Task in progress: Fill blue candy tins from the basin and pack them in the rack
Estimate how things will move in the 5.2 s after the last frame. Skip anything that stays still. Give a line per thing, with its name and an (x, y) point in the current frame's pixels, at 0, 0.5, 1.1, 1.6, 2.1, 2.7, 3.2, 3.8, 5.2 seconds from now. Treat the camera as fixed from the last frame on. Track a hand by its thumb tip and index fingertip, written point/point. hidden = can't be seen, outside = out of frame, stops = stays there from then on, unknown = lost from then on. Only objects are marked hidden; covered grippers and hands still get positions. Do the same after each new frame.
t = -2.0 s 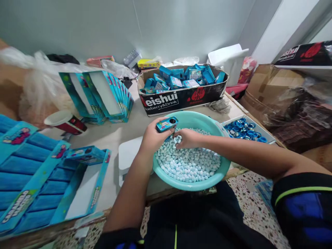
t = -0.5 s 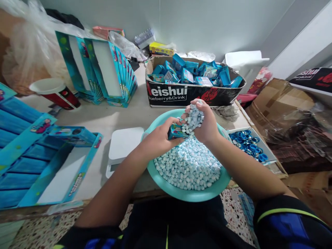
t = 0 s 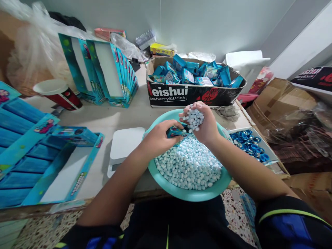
blue candy tin: (177, 132) (177, 131) (180, 131) (173, 129) (173, 129) (167, 124) (164, 125) (174, 129) (175, 134)
handful of pale blue candies: (195, 119) (192, 120) (190, 124) hidden hidden hidden hidden hidden hidden
handful of pale blue candies: hidden hidden hidden hidden hidden hidden hidden (173, 147) (189, 123)
left hand: (183, 137)/(183, 130) (182, 136)/(181, 130) (183, 138)/(184, 134) (178, 133)/(177, 126) (177, 135)/(173, 126) (171, 127)/(160, 122) (168, 121)/(165, 104) (177, 127)/(177, 114) (183, 140)/(180, 129)
right hand: (196, 104)/(194, 110) (197, 105)/(193, 113) (194, 108)/(188, 116) (179, 118)/(172, 117) (176, 125)/(178, 129) (176, 136)/(179, 133) (163, 172)/(169, 151) (167, 158)/(173, 148) (191, 109)/(191, 116)

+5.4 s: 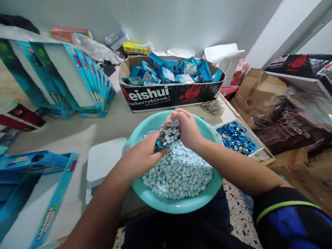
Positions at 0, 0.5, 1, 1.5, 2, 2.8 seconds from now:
left hand: (169, 149)/(167, 136) (166, 145)/(162, 131) (163, 143)/(157, 133) (164, 144)/(157, 133) stops
right hand: (170, 113)/(174, 122) (173, 108)/(175, 118) (160, 136)/(157, 138) (172, 132)/(167, 136) (170, 132)/(169, 134) (170, 132)/(166, 130)

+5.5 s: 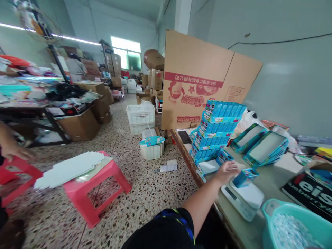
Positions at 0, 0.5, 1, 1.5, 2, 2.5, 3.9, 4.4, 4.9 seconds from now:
blue candy tin: (245, 178) (245, 178) (245, 178) (245, 178) (252, 173) (286, 188) (264, 177) (268, 178) (268, 178)
left hand: (242, 171)/(236, 164) (237, 164)/(240, 173) (265, 159)/(260, 162) (259, 147)/(268, 157) (265, 176)/(264, 166) (298, 190)/(306, 187) (269, 183)/(272, 174) (271, 148)/(271, 151) (272, 148)/(268, 152)

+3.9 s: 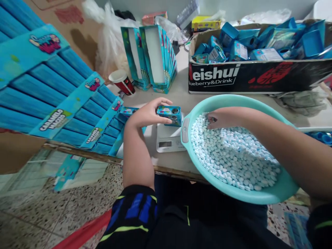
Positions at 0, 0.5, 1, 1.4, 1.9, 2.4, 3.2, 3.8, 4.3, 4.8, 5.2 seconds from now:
blue candy tin: (170, 116) (170, 116) (170, 116) (170, 116) (181, 101) (180, 102) (168, 118) (168, 118) (174, 101) (184, 105) (180, 107)
left hand: (173, 122)/(172, 105) (141, 83)/(151, 81) (143, 80)/(151, 85) (155, 88)/(157, 88) (181, 106)/(181, 93) (181, 111)/(181, 95) (144, 91)/(156, 97) (138, 85)/(149, 97) (174, 112)/(171, 98) (180, 114)/(186, 110) (178, 116)/(176, 102)
right hand: (209, 128)/(214, 125) (206, 130)/(215, 128) (209, 133)/(214, 129) (210, 132)/(214, 129) (210, 131)/(213, 129) (210, 131)/(213, 129) (210, 132)/(214, 130) stops

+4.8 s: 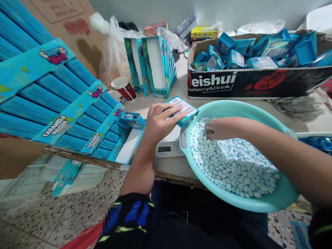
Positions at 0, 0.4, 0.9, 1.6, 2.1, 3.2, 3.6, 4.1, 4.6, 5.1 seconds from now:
blue candy tin: (183, 111) (179, 114) (170, 124) (170, 124) (170, 124) (161, 125) (132, 127) (133, 123) (127, 119) (127, 119)
left hand: (179, 120)/(185, 116) (178, 122)/(175, 109) (167, 122)/(165, 107) (149, 99)/(151, 104) (156, 102)/(157, 107) (174, 123)/(167, 114) (132, 122)/(129, 120) (143, 125)/(133, 120) (139, 128)/(130, 138) (142, 130)/(135, 133)
right hand: (210, 137)/(214, 137) (210, 138)/(214, 137) (210, 138)/(213, 138) (212, 139)/(214, 139) (211, 139)/(214, 139) (216, 136)/(213, 138) (218, 135)/(215, 135) (212, 127)/(212, 127) (208, 115)/(205, 114) (241, 61)/(259, 52)

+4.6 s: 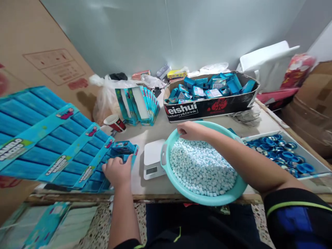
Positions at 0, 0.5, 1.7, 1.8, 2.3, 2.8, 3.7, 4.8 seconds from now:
blue candy tin: (232, 131) (232, 131) hidden hidden (225, 118) (195, 137) (192, 131) (192, 129)
left hand: (131, 156)/(123, 166) (134, 157)/(127, 161) unknown
right hand: (183, 137)/(181, 136) (201, 96)/(212, 88) (223, 114)/(222, 113) (226, 126)/(228, 123) (222, 120)/(225, 118) (201, 123)/(197, 119) (200, 132)/(191, 124) (198, 129)/(195, 126)

